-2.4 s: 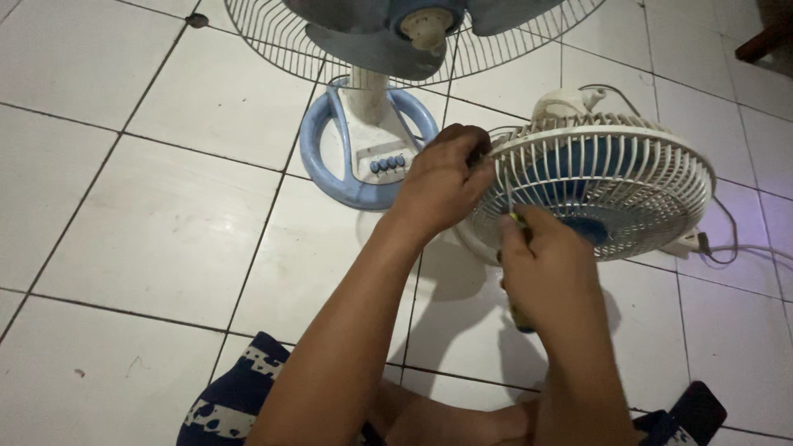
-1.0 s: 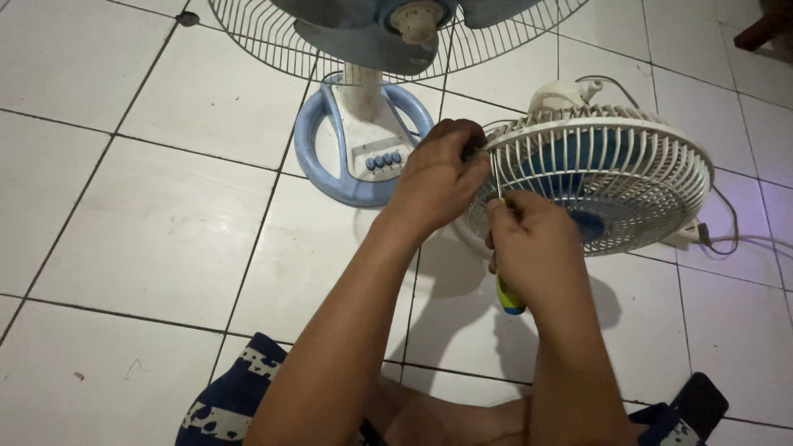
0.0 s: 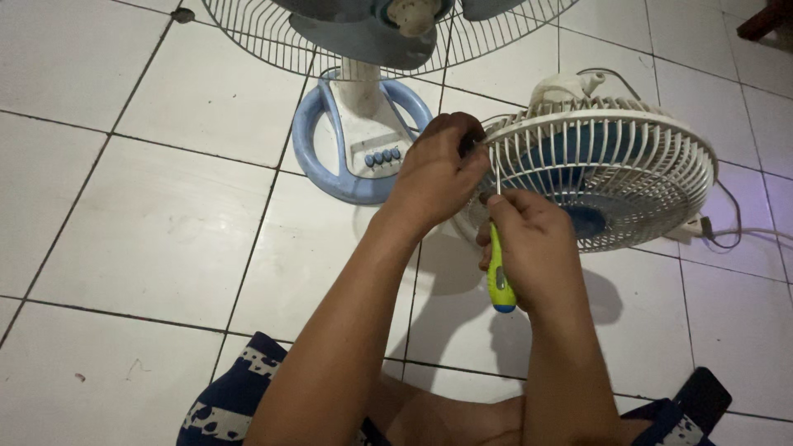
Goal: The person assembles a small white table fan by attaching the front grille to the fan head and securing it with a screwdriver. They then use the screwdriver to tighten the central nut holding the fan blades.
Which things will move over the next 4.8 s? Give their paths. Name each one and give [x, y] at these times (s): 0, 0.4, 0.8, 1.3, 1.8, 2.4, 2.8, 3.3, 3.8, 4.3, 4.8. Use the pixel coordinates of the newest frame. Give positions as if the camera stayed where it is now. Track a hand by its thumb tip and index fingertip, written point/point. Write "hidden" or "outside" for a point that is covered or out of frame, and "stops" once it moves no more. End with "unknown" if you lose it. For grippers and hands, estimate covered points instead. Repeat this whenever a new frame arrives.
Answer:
green-handled screwdriver: [498, 242] [499, 241] [499, 241] [501, 243] [502, 241] [503, 282] [632, 281] [700, 243] [691, 247] [700, 245] [692, 243]
small white table fan: [585, 176] [584, 177] [584, 179] [587, 176] [588, 178] [585, 177] [600, 182] [596, 177] [602, 173] [599, 176] [590, 176]
left hand: [482, 151]/[475, 133] [482, 151]/[475, 137] [481, 151]/[477, 135] [484, 152]/[480, 134] [480, 154]/[479, 139] [479, 134]/[479, 122] [549, 226]/[576, 128] [559, 202]/[584, 87] [642, 223]/[723, 120] [639, 228]/[705, 134] [643, 221]/[708, 127]
right hand: [494, 201]/[481, 207] [494, 201]/[485, 202] [494, 201]/[481, 203] [497, 204]/[484, 206] [497, 202]/[486, 199] [496, 245]/[483, 240] [652, 246]/[644, 230] [689, 221]/[699, 202] [702, 235]/[680, 231] [705, 238]/[692, 238] [694, 240]/[683, 245]

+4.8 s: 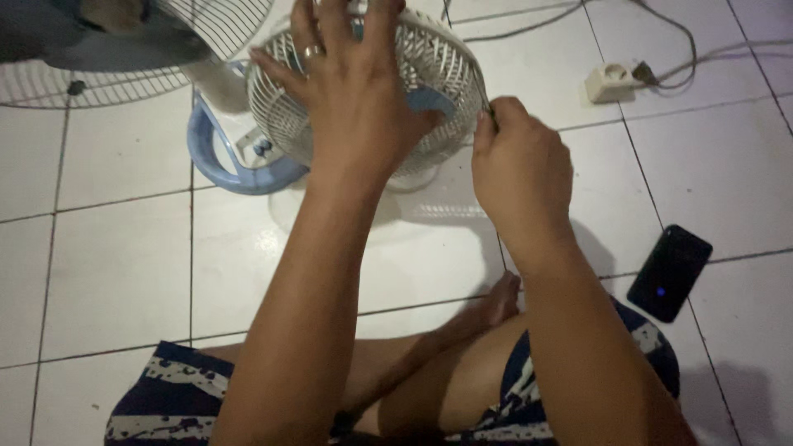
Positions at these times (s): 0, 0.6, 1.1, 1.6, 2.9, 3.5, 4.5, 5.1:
green-handled screwdriver: [491, 119] [488, 112] [487, 109] [518, 160] [428, 237] [419, 216] [396, 200] [366, 120]
small white table fan: [369, 93] [370, 99] [369, 93] [370, 97] [390, 95] [397, 91] [375, 47] [356, 49]
left hand: [436, 116]/outside [430, 117]/[411, 22] [430, 113]/[411, 4] [422, 139]/[360, 12] [366, 178]/[364, 165] [290, 157]/[285, 144] [318, 96]/[265, 72] [279, 117]/[219, 66]
right hand: [483, 116]/[490, 124] [480, 109]/[486, 117] [481, 109]/[488, 119] [502, 130]/[507, 135] [401, 198]/[401, 207] [415, 176]/[417, 173] [394, 157]/[395, 161] [358, 71]/[358, 69]

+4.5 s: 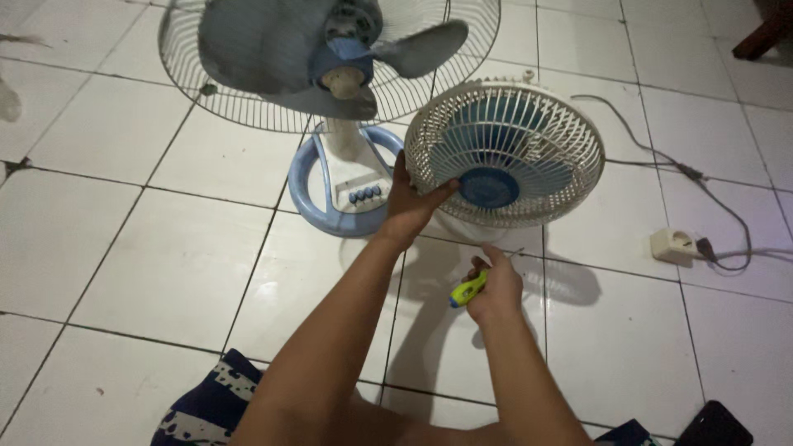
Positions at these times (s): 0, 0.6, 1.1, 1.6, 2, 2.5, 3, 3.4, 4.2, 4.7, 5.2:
green-handled screwdriver: [477, 284] [507, 220] [527, 175] [526, 195] [533, 192] [527, 178] [525, 156] [551, 191] [448, 267] [415, 244] [412, 233]
left hand: [456, 183]/[409, 146] [436, 195]/[399, 140] [454, 195]/[422, 135] [457, 195]/[427, 134] [454, 195]/[426, 135] [458, 196]/[428, 137] [456, 197]/[430, 137] [453, 192]/[432, 134] [421, 277]/[422, 269] [406, 261]/[395, 260] [416, 248]/[397, 232]
right hand: [489, 246]/[485, 249] [518, 183]/[512, 179] [526, 122]/[534, 114] [521, 140]/[533, 130] [522, 138]/[537, 130] [519, 124]/[530, 115] [517, 120]/[532, 103] [528, 146]/[546, 126] [467, 267]/[460, 263] [443, 278]/[443, 267] [443, 281]/[444, 271]

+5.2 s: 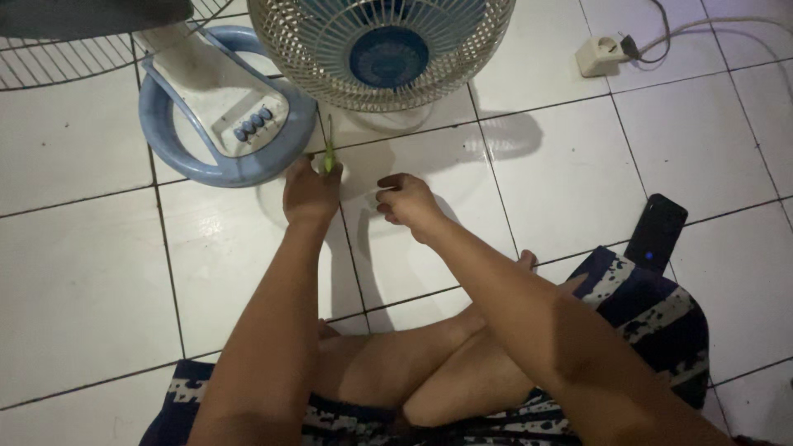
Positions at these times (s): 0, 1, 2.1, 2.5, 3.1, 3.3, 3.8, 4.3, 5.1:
green-handled screwdriver: [330, 154] [336, 172] [336, 172] [336, 172] [336, 172] [327, 169] [303, 161] [278, 152] [362, 157]
left hand: [339, 169]/[311, 158] [285, 188]/[253, 166] [156, 151]/[139, 133] [120, 142]/[101, 128] [117, 144]/[109, 132] [131, 139]/[129, 127] [152, 138]/[146, 129] [226, 177]/[211, 159] [251, 165]/[241, 147]
right hand: [380, 197]/[379, 185] [431, 171]/[435, 154] [83, 7]/outside [200, 53]/outside [293, 217]/[290, 183] [244, 167]/[242, 114] [294, 172]/[311, 146] [289, 178]/[288, 151] [364, 176]/[366, 161]

